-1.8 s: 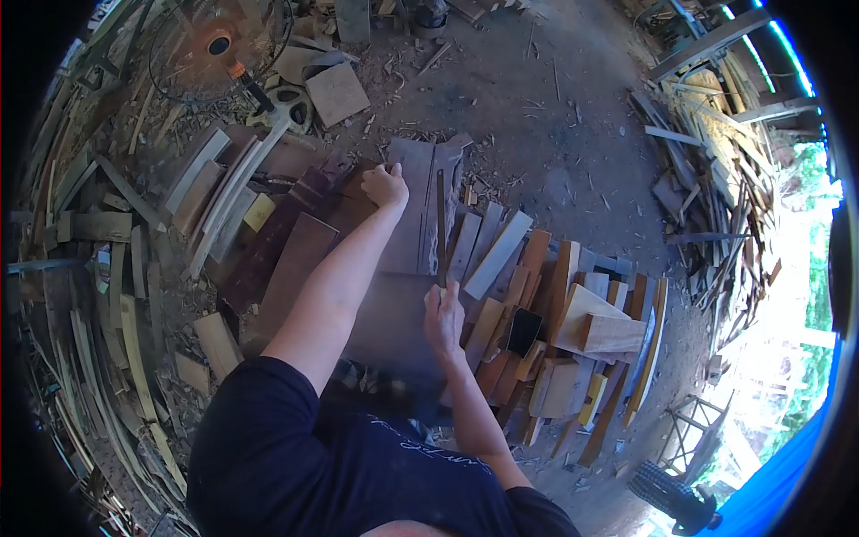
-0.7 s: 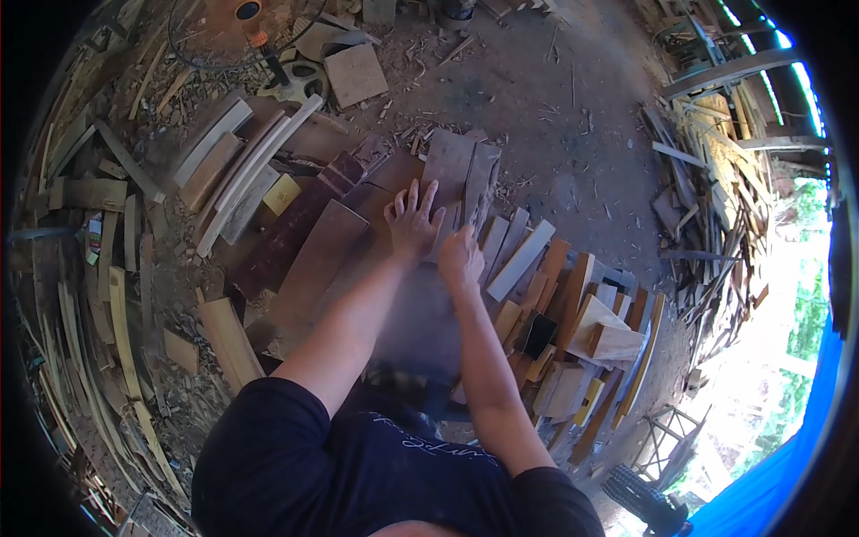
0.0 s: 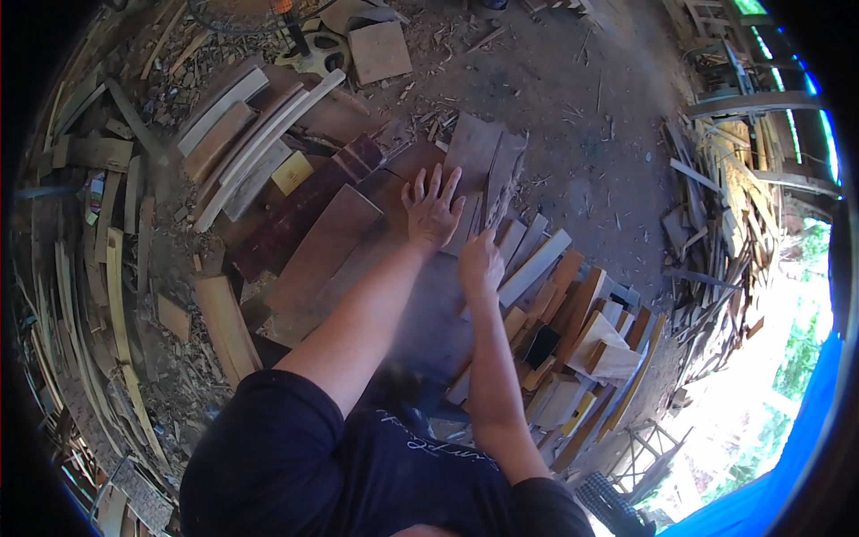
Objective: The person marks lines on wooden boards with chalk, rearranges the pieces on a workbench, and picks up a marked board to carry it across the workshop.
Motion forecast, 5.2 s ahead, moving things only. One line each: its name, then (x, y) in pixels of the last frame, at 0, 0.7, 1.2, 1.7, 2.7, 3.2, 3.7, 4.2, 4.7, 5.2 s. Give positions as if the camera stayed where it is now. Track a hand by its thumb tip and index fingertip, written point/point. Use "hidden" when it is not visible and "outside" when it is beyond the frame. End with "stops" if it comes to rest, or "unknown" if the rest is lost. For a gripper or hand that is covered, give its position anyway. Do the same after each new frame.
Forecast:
right hand: (472, 233)/(481, 239) (476, 219)/(485, 223) (471, 238)/(479, 243) (468, 241)/(477, 248) (473, 222)/(483, 227) (467, 246)/(475, 252) (475, 212)/(486, 215) (473, 217)/(482, 220) (468, 246)/(477, 250) (469, 237)/(478, 240)

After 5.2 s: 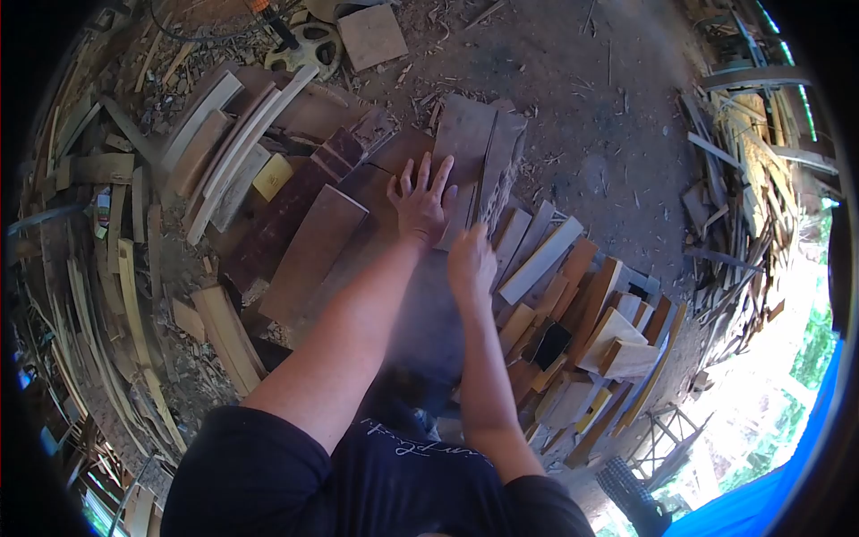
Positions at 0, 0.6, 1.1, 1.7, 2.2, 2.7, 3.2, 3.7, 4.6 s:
wide brown board with a rough edge: (475, 161) (475, 161) (475, 161) (475, 161) (472, 171) (468, 172) (446, 300) (485, 408) (581, 457)
long thin dark blade: (483, 199) (492, 186) (481, 207) (483, 323) (551, 371) (548, 362) (531, 373) stops
left hand: (453, 189)/(449, 159) (452, 188)/(449, 159) (453, 188)/(450, 159) (453, 190)/(449, 161) (464, 230)/(420, 184) (467, 223)/(434, 200) (397, 379)/(390, 336) (420, 477)/(426, 450) (558, 502)/(570, 488)
right hand: (463, 233)/(475, 235) (468, 217)/(479, 220) (460, 246)/(470, 251) (461, 393)/(471, 390) (517, 403)/(544, 398) (511, 410)/(543, 404) (499, 446)/(523, 443) (508, 482)/(496, 458) (593, 503)/(595, 494)

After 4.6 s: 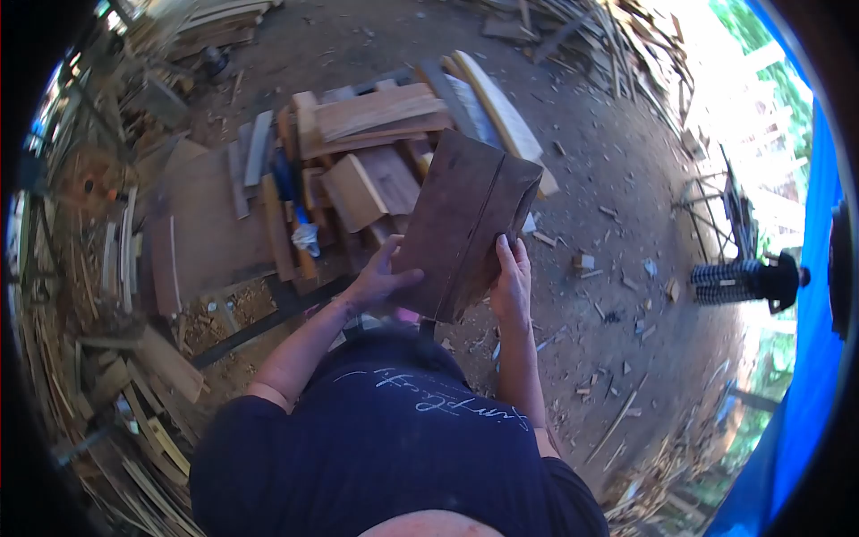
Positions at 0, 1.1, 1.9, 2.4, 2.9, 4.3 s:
wide brown board with a rough edge: (466, 226) (580, 228) (570, 139) (520, 53) (412, 28) outside
left hand: (422, 272)/(420, 244) (592, 226)/(577, 220) (604, 137)/(587, 135) (543, 37)/(526, 44) outside/(425, 6) outside
right hand: (503, 237)/(496, 228) (662, 213)/(659, 212) (777, 117)/(769, 125) outside unknown

